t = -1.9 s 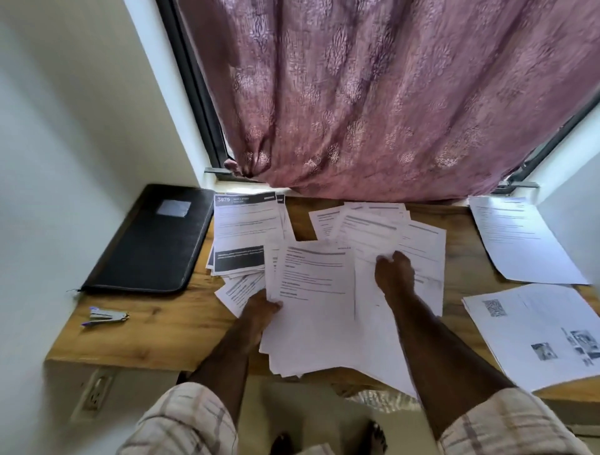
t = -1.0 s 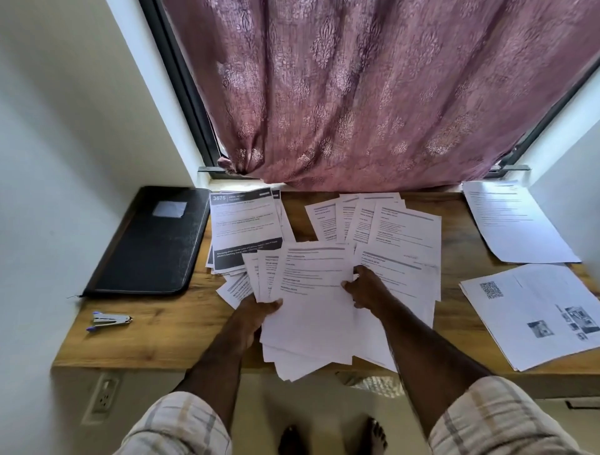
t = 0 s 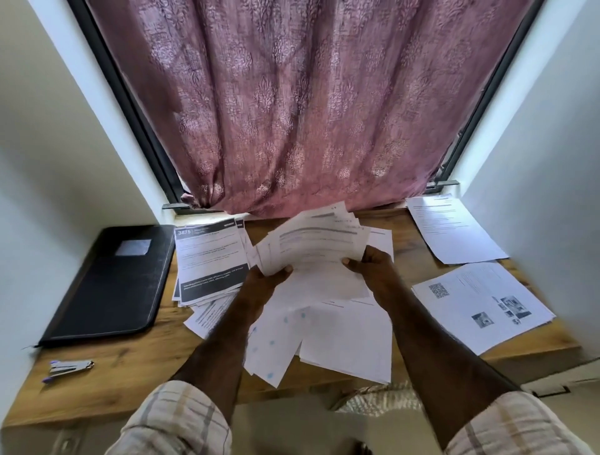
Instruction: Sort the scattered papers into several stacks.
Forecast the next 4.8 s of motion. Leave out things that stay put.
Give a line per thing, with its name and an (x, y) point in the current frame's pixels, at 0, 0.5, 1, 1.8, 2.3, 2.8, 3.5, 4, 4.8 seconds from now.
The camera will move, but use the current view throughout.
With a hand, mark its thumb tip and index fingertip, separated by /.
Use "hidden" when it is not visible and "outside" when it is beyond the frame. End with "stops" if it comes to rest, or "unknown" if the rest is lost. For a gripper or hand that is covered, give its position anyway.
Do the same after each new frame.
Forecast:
first bunch of printed text sheets: (311, 258) (335, 264) (335, 270) (369, 264) (446, 225) stops
second bunch of printed text sheets: (349, 333) (349, 333) (349, 333) (349, 333) (349, 333) (349, 333) (350, 314) (350, 312) (367, 265)
left hand: (292, 269)/(284, 252) (302, 278)/(298, 263) (304, 285)/(302, 271) (353, 259)/(346, 244) (430, 223)/(427, 218) (438, 235)/(423, 230) (324, 300)/(311, 289) (332, 302)/(315, 286) (336, 264)/(328, 250)
right hand: (344, 264)/(345, 253) (362, 272)/(360, 263) (365, 282)/(363, 273) (400, 271)/(397, 265) (481, 226)/(474, 221) (461, 237)/(463, 234) (378, 289)/(389, 290) (370, 303)/(380, 309) (406, 271)/(408, 269)

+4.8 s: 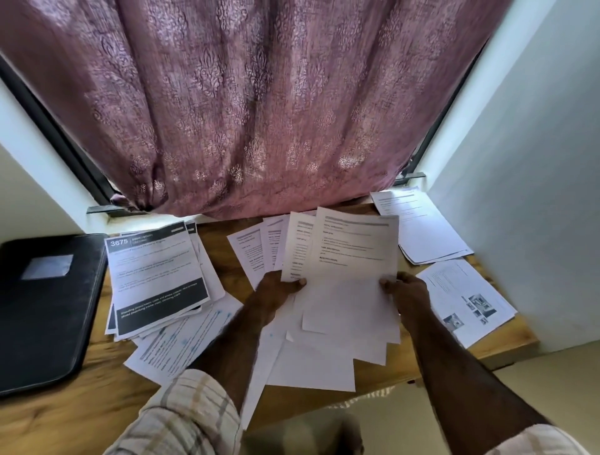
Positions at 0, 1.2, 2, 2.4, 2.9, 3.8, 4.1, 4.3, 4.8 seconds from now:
second bunch of printed text sheets: (342, 281) (292, 347) (269, 343) (266, 345) (261, 338) (260, 363) (266, 341) (262, 334) (283, 294)
third bunch of printed text sheets: (264, 244) (264, 244) (264, 244) (264, 244) (264, 244) (264, 244) (264, 244) (264, 244) (381, 238)
left hand: (307, 280)/(298, 263) (252, 320)/(251, 323) (236, 341)/(231, 326) (237, 341)/(233, 329) (231, 328)/(230, 334) (215, 308)/(220, 310) (245, 339)/(236, 333) (239, 338)/(234, 330) (267, 301)/(258, 291)
right hand: (382, 282)/(384, 278) (327, 346)/(331, 342) (314, 326)/(329, 326) (319, 316)/(323, 323) (346, 272)/(341, 265) (320, 301)/(320, 294) (294, 321)/(305, 315) (336, 299)/(358, 295) (347, 278)/(364, 266)

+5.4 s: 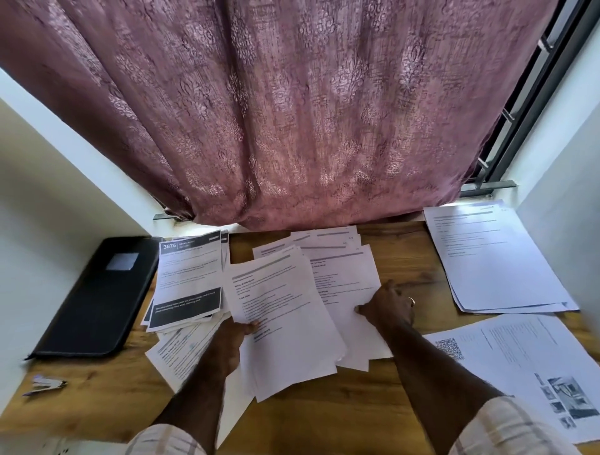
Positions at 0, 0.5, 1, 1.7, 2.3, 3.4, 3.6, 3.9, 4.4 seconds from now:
second bunch of printed text sheets: (281, 319) (266, 298) (307, 262) (375, 239) (487, 253) (493, 255) stops
third bunch of printed text sheets: (342, 291) (316, 293) (312, 323) (312, 323) (312, 323) (308, 307) (305, 311) (300, 312) (301, 309)
left hand: (263, 324)/(256, 311) (242, 312)/(242, 298) (281, 279)/(283, 261) (354, 242)/(347, 232) (466, 253)/(442, 227) (285, 282)/(261, 267) (282, 284)/(271, 274) (270, 278)/(256, 284) (266, 278)/(262, 281)
right hand: (353, 310)/(388, 290) (342, 308)/(353, 307) (329, 273)/(331, 262) (410, 243)/(415, 231) (531, 270)/(543, 248) (319, 292)/(338, 290) (315, 290)/(334, 291) (329, 287)/(354, 288) (314, 287)/(327, 287)

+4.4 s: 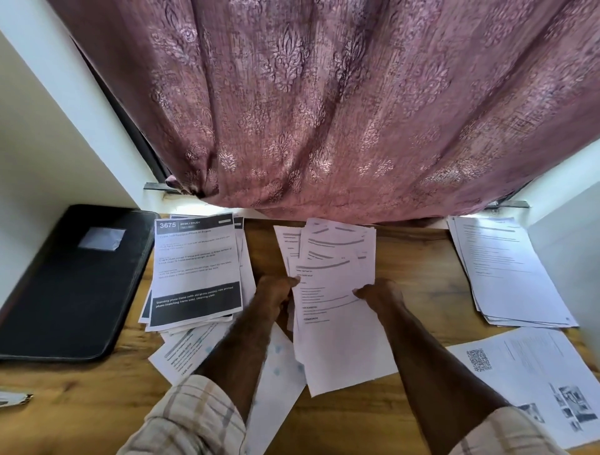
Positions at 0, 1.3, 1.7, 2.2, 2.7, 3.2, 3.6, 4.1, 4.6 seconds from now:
third bunch of printed text sheets: (339, 314) (440, 278) (421, 304) (408, 281) (387, 334) (392, 336) (389, 345) (381, 346) (392, 318)
few printed text sheets: (287, 244) (344, 283) (340, 287) (356, 316) (338, 348) (334, 348) (330, 337) (330, 329) (325, 299)
left hand: (299, 277)/(292, 279) (328, 267)/(306, 258) (335, 283)/(327, 273) (337, 307)/(327, 283) (336, 304)/(340, 317) (344, 315)/(326, 317) (353, 330)/(330, 323) (365, 337)/(336, 327) (347, 348)/(347, 313)
right hand: (353, 291)/(363, 291) (474, 287)/(474, 284) (452, 300)/(449, 289) (430, 297)/(426, 296) (410, 311)/(406, 306) (408, 317)/(400, 310) (404, 324)/(401, 312) (396, 326)/(393, 316) (418, 318)/(405, 301)

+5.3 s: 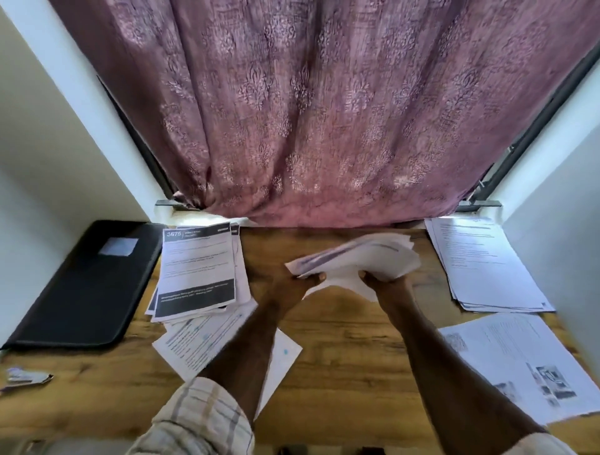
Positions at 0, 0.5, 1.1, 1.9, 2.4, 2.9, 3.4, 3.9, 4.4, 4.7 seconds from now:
third bunch of printed text sheets: (354, 263) (315, 261) (192, 344) (248, 322) (294, 343) (336, 322) (429, 283) (469, 261) (482, 266) (482, 266)
sheets with blue marks: (216, 345) (216, 345) (242, 388) (322, 294) (335, 303) (339, 322) (434, 282) (474, 260) (485, 266) (485, 266)
sheets with QR code and photos: (511, 366) (511, 366) (511, 366) (511, 366) (511, 366) (511, 366) (511, 366) (511, 366) (487, 382) (494, 388)
left hand: (323, 278)/(320, 263) (292, 273)/(287, 259) (168, 355)/(167, 353) (224, 328)/(223, 316) (280, 301)/(284, 298) (308, 326)/(309, 305) (403, 276)/(400, 262) (455, 259)/(432, 242) (471, 325)/(447, 308) (466, 356)/(437, 322)
right hand: (360, 274)/(373, 253) (332, 277)/(337, 269) (259, 330)/(264, 332) (365, 303)/(368, 294) (390, 331)/(385, 318) (362, 324)/(369, 312) (455, 279)/(463, 272) (500, 275)/(510, 261) (510, 335)/(520, 331) (522, 406)/(566, 426)

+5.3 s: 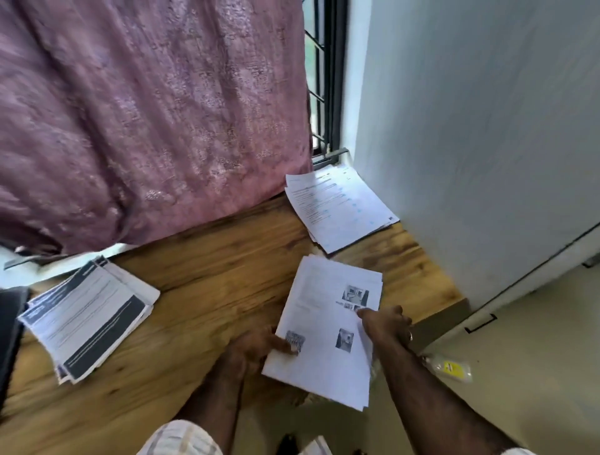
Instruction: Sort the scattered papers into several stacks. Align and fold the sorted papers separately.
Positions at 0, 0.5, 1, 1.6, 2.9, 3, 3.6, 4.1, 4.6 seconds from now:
sheets with QR code and photos: (328, 328) (280, 354) (253, 350) (206, 264) (231, 246) (236, 237) (261, 244) stops
flyers with dark bands: (86, 317) (86, 317) (86, 317) (86, 317) (86, 317) (86, 317) (86, 317) (86, 317) (103, 317)
left hand: (297, 356)/(300, 342) (262, 365)/(258, 355) (216, 362)/(219, 347) (186, 277)/(184, 268) (215, 265)/(203, 253) (220, 259)/(212, 253) (251, 259)/(229, 248) (156, 276)/(139, 287) (51, 326)/(33, 354)
right hand: (357, 313)/(389, 316) (309, 334)/(317, 327) (269, 325)/(271, 308) (231, 264)/(229, 243) (244, 262)/(246, 249) (248, 254)/(251, 244) (280, 241)/(285, 231) (216, 262)/(222, 254) (110, 287)/(138, 272)

